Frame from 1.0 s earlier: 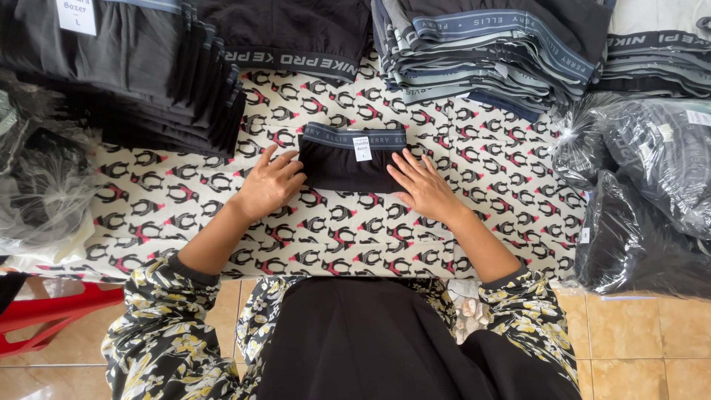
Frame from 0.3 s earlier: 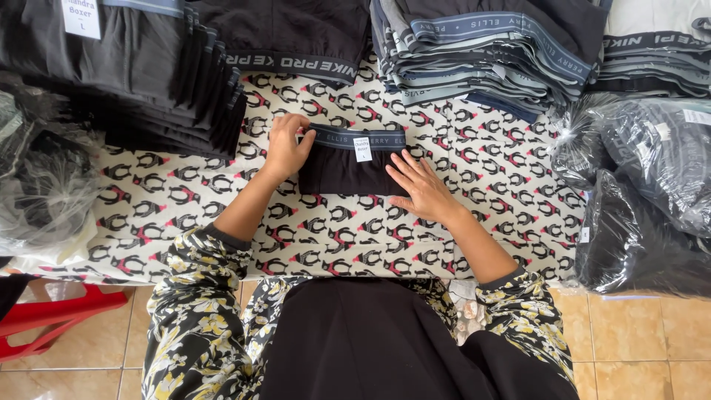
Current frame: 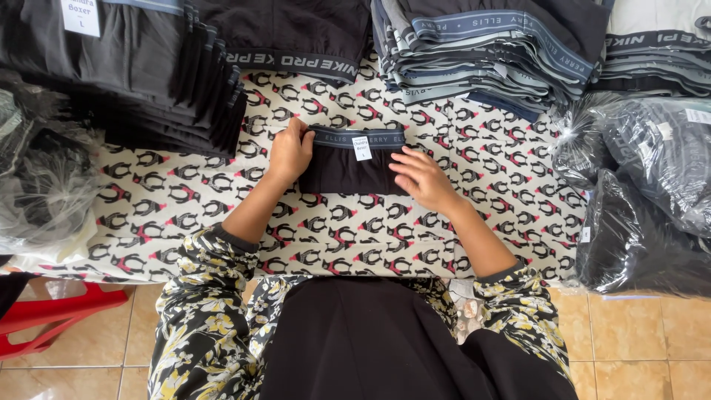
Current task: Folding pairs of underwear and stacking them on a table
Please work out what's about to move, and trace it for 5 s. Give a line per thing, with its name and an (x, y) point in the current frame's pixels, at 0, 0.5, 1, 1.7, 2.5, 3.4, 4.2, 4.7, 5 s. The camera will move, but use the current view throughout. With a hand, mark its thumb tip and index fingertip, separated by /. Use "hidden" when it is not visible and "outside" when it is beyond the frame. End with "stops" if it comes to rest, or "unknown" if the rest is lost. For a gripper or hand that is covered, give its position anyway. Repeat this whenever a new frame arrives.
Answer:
folded black boxer briefs with blue waistband and white tag: (353, 161) (355, 160) (358, 161) (358, 163) (355, 161) (353, 163) (353, 162) (306, 118) (228, 76)
left hand: (313, 135)/(305, 132) (313, 133)/(308, 126) (317, 132)/(309, 131) (356, 177)/(347, 140) (334, 183)/(336, 162) (313, 193)/(321, 178) (296, 173)/(307, 162) (215, 93)/(233, 76) unknown
right hand: (395, 178)/(389, 168) (398, 136)/(406, 134) (401, 138)/(412, 144) (375, 167)/(381, 138) (376, 178)/(377, 148) (378, 198)/(372, 177) (404, 184)/(394, 176) (368, 122)/(367, 112) outside

